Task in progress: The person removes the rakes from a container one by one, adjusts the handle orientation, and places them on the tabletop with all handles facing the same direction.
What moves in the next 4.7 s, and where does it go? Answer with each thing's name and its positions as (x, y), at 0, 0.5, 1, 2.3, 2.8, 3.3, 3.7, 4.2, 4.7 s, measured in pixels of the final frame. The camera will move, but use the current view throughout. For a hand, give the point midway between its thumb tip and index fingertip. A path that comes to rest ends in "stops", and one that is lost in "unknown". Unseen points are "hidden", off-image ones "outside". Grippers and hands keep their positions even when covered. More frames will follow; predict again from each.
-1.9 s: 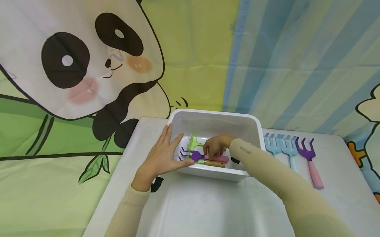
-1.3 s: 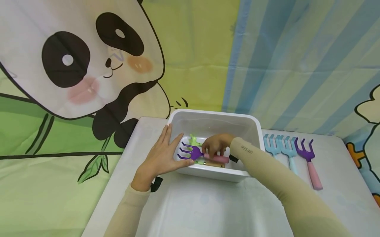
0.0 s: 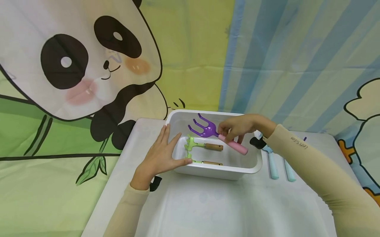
purple rake with pink handle: (218, 136) (243, 133) (279, 147) (286, 206) (285, 210) (284, 211) (283, 211) stops
right hand: (222, 140) (247, 140) (280, 155) (285, 213) (285, 218) (283, 217) (284, 216) (288, 173) (271, 136)

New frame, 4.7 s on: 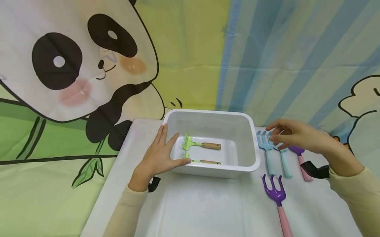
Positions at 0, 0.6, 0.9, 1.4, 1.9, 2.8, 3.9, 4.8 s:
green rake with wooden handle: (201, 161) (201, 161) (201, 161) (201, 161) (200, 161) (202, 162) (212, 142) (251, 141)
right hand: (268, 135) (219, 126) (203, 136) (200, 159) (202, 166) (205, 166) (216, 146) (254, 147)

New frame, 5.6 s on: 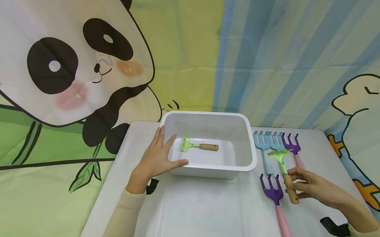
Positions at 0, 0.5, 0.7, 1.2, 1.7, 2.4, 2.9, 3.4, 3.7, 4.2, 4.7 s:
green rake with wooden handle: (286, 174) (298, 196) (298, 199) (297, 200) (296, 198) stops
right hand: (287, 181) (298, 202) (298, 205) (297, 207) (296, 206) (298, 185) (280, 145) (247, 127) (228, 122) (207, 126) (199, 138)

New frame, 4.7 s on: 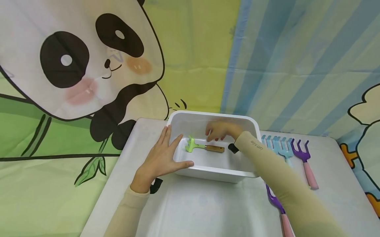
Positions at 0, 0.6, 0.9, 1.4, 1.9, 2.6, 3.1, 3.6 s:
green rake with wooden handle: (205, 147) (205, 147) (204, 149) (205, 152) (205, 152) (212, 147) (223, 140) (248, 141)
right hand: (205, 140) (206, 150) (206, 152) (206, 155) (207, 155) (214, 150) (225, 143) (249, 145)

